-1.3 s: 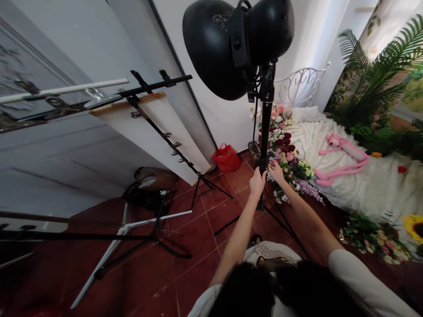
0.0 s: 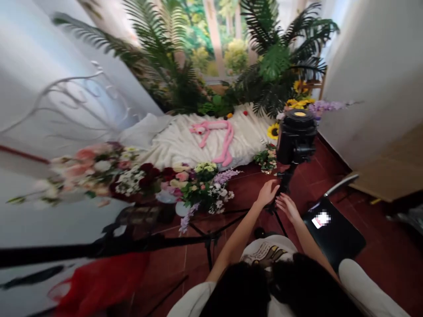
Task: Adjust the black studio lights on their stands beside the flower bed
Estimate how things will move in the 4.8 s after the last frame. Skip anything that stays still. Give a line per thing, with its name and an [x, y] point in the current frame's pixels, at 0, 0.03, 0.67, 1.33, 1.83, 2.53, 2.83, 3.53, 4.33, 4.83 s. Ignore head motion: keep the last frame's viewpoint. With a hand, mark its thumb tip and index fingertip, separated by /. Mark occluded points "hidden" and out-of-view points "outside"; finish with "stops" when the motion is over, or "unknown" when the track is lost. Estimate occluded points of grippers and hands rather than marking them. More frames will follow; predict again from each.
black boxy LED studio light on stand: [295, 138] [295, 138] [294, 139] [297, 125] [302, 83] [300, 86] [302, 85] [302, 85] hidden hidden
left hand: [278, 187]/[277, 182] [282, 186]/[280, 181] [292, 184]/[289, 183] [289, 184]/[287, 179] [289, 183]/[286, 179] [289, 183]/[285, 179] [280, 183]/[280, 179] [183, 226]/[189, 220] [143, 238]/[136, 242] [145, 239]/[138, 242]
right hand: [282, 196]/[281, 194] [284, 196]/[284, 194] [290, 195]/[292, 192] [291, 176]/[293, 170] [299, 167]/[304, 157] [288, 191]/[290, 191] [282, 198]/[284, 197] [210, 212]/[210, 213] [146, 226]/[142, 227] [144, 237]/[138, 233]

